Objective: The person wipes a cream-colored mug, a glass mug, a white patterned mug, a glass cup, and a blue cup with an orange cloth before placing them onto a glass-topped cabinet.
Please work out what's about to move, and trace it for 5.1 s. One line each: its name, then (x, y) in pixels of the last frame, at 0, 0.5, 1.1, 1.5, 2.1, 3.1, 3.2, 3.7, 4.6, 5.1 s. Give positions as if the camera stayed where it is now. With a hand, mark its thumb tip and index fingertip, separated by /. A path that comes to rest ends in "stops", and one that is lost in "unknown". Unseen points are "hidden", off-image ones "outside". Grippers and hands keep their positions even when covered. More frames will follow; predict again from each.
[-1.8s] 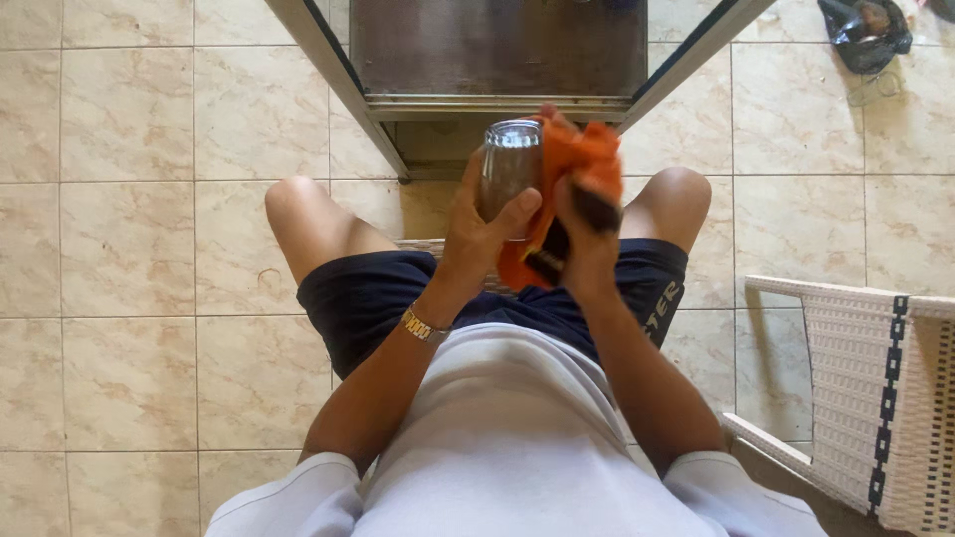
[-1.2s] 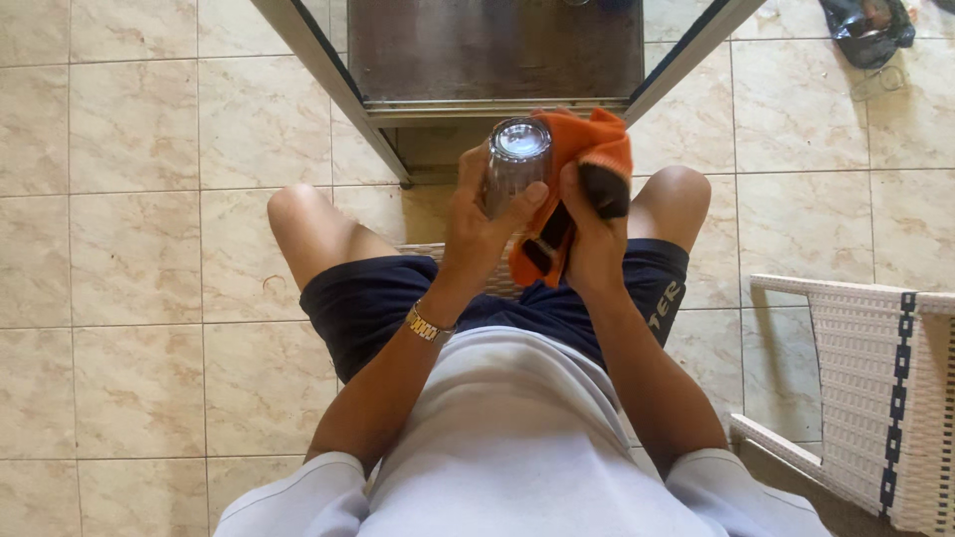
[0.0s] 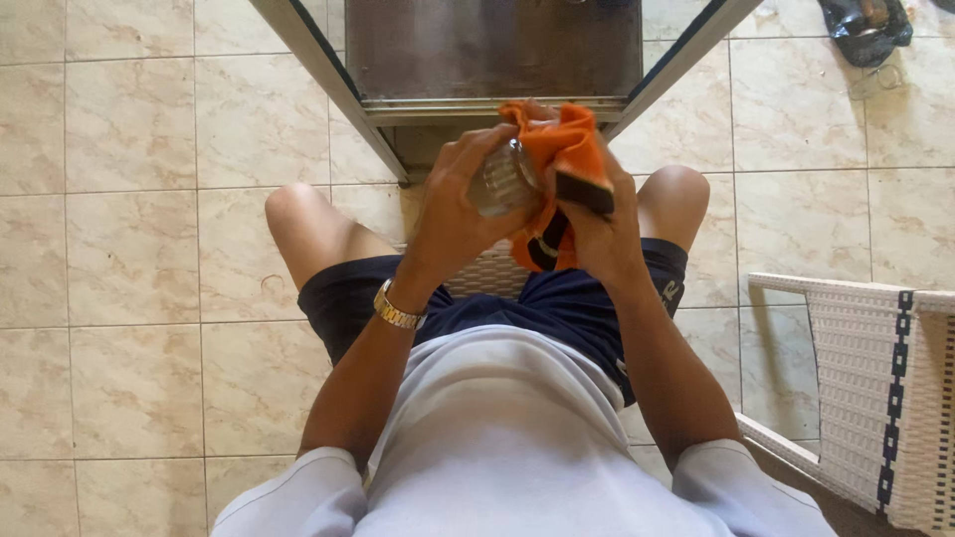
clear glass cup: (504, 179) (509, 196) (489, 177) (511, 152) (530, 153) (542, 158) (546, 166) (546, 163) (521, 224) (482, 145)
orange cloth: (561, 172) (574, 190) (542, 183) (544, 183) (575, 164) (593, 158) (598, 162) (597, 162) (570, 194) (521, 187)
left hand: (540, 205)/(512, 122) (538, 233)/(514, 152) (529, 194)/(499, 133) (511, 162)/(505, 118) (536, 172)/(510, 126) (556, 195)/(525, 126) (560, 196)/(529, 130) (550, 186)/(521, 129) (549, 239)/(549, 220) (474, 144)/(507, 151)
right hand: (548, 187)/(544, 122) (565, 191)/(552, 131) (532, 222)/(528, 163) (531, 207)/(559, 136) (573, 170)/(589, 127) (604, 169)/(595, 138) (610, 165)/(596, 134) (600, 174)/(590, 144) (558, 199)/(547, 167) (503, 220)/(518, 184)

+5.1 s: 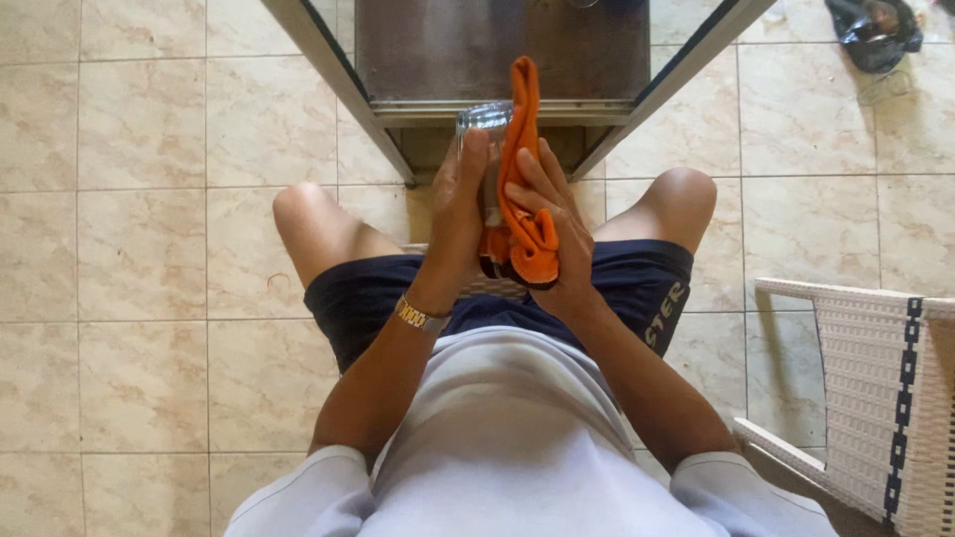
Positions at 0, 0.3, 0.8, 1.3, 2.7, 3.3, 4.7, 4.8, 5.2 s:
clear glass cup: (486, 149) (503, 162) (503, 154) (527, 179) (549, 171) (505, 140) (498, 146) (492, 143) (528, 176)
orange cloth: (525, 191) (548, 198) (553, 202) (578, 187) (593, 178) (554, 206) (551, 159) (548, 173) (592, 172)
left hand: (478, 148)/(511, 155) (515, 165)/(512, 144) (516, 168)/(492, 119) (533, 196)/(504, 140) (514, 168)/(531, 151) (492, 138)/(517, 132) (504, 152)/(498, 102) (502, 149)/(492, 99) (540, 218)/(505, 109)
right hand: (507, 224)/(521, 188) (546, 215)/(552, 166) (538, 230)/(555, 161) (566, 203)/(581, 143) (613, 161)/(594, 106) (531, 229)/(558, 174) (536, 190)/(538, 144) (537, 206)/(537, 164) (608, 147)/(597, 115)

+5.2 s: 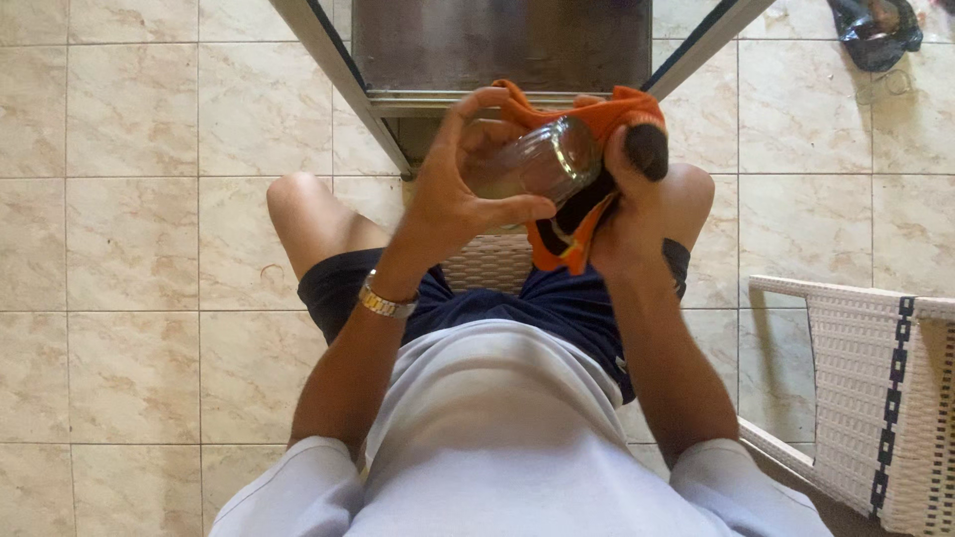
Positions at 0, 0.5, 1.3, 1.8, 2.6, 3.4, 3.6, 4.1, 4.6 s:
clear glass cup: (534, 167) (529, 175) (515, 144) (498, 120) (524, 145) (542, 155) (542, 148) (559, 153) (550, 152)
orange cloth: (600, 164) (619, 141) (570, 145) (552, 165) (580, 154) (553, 218) (607, 153) (554, 225) (562, 240)
left hand: (545, 210)/(512, 97) (559, 222)/(513, 90) (512, 141)/(499, 88) (476, 113)/(516, 101) (508, 145)/(518, 121) (502, 155)/(505, 85) (509, 138)/(509, 84) (527, 180)/(505, 82) (541, 198)/(523, 101)
right hand: (617, 138)/(606, 105) (633, 129)/(623, 89) (565, 176)/(570, 129) (529, 196)/(544, 130) (551, 131)/(581, 109) (566, 149)/(575, 128) (575, 134)/(585, 119) (575, 146)/(583, 125) (581, 168)/(562, 141)

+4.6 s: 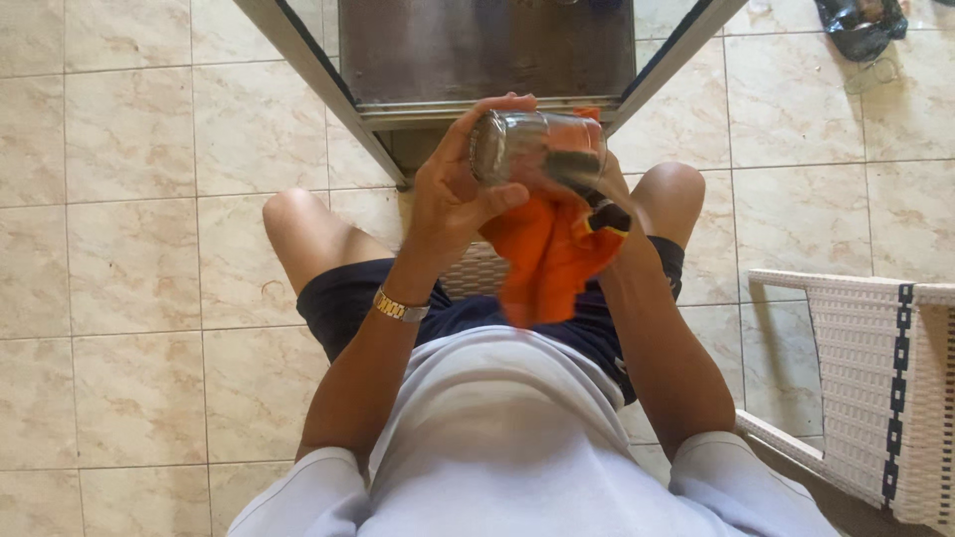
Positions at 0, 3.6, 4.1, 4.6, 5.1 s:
clear glass cup: (534, 152) hidden outside outside hidden
orange cloth: (552, 239) outside outside (540, 129) (494, 225)
right hand: (566, 168)/(547, 143) outside outside (505, 94)/(500, 30) (512, 215)/(510, 207)

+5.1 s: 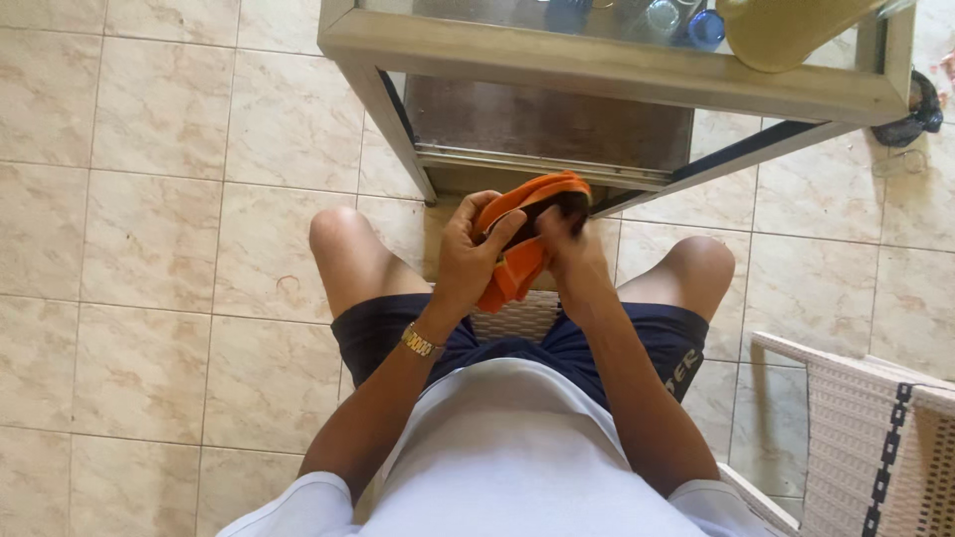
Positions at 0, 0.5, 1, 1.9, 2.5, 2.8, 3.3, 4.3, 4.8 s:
orange cloth: (525, 231) (566, 230) (605, 221) (635, 220) (539, 244) (575, 236) (601, 219) (550, 225) (589, 228)
blue cup: (567, 13) (567, 13) (567, 13) (538, 180) (503, 249) (544, 256) (558, 233) (528, 202) (548, 208)
left hand: (517, 221)/(510, 201) (515, 166)/(531, 165) (574, 96)/(528, 52) (558, 207)/(538, 157) (539, 278)/(523, 224) (566, 282)/(552, 225) (578, 260)/(558, 195) (525, 208)/(531, 181) (541, 212)/(538, 180)
right hand: (545, 225)/(542, 215) (599, 213)/(591, 207) (627, 209)/(620, 199) (645, 216)/(653, 196) (537, 273)/(545, 234) (574, 263)/(580, 233) (596, 245)/(598, 211) (546, 251)/(558, 207) (569, 239)/(590, 175)

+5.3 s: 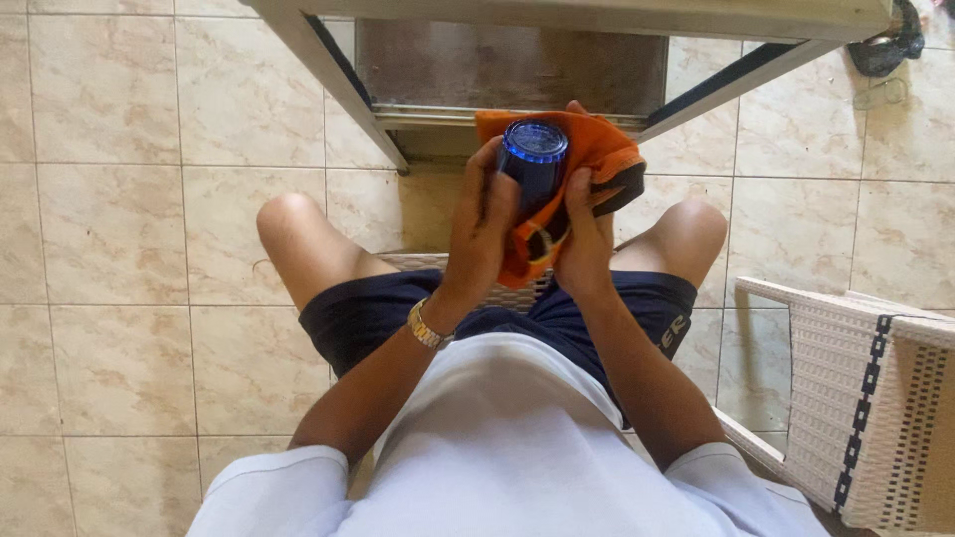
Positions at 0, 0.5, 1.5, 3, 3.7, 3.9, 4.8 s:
orange cloth: (579, 176) (603, 184) (546, 200) (546, 251) (555, 179) (562, 190) (579, 186)
blue cup: (530, 167) (542, 180) (505, 191) (507, 191) (510, 174) (513, 174) (512, 187)
left hand: (511, 180)/(499, 134) (505, 177)/(533, 165) (490, 142)/(483, 121) (528, 187)/(502, 133) (490, 142)/(512, 108) (494, 145)/(508, 107) (516, 137)/(525, 90)
right hand: (575, 178)/(576, 129) (612, 180)/(601, 122) (527, 210)/(535, 148) (582, 168)/(537, 166) (535, 198)/(550, 146) (546, 206)/(556, 163) (559, 180)/(573, 138)

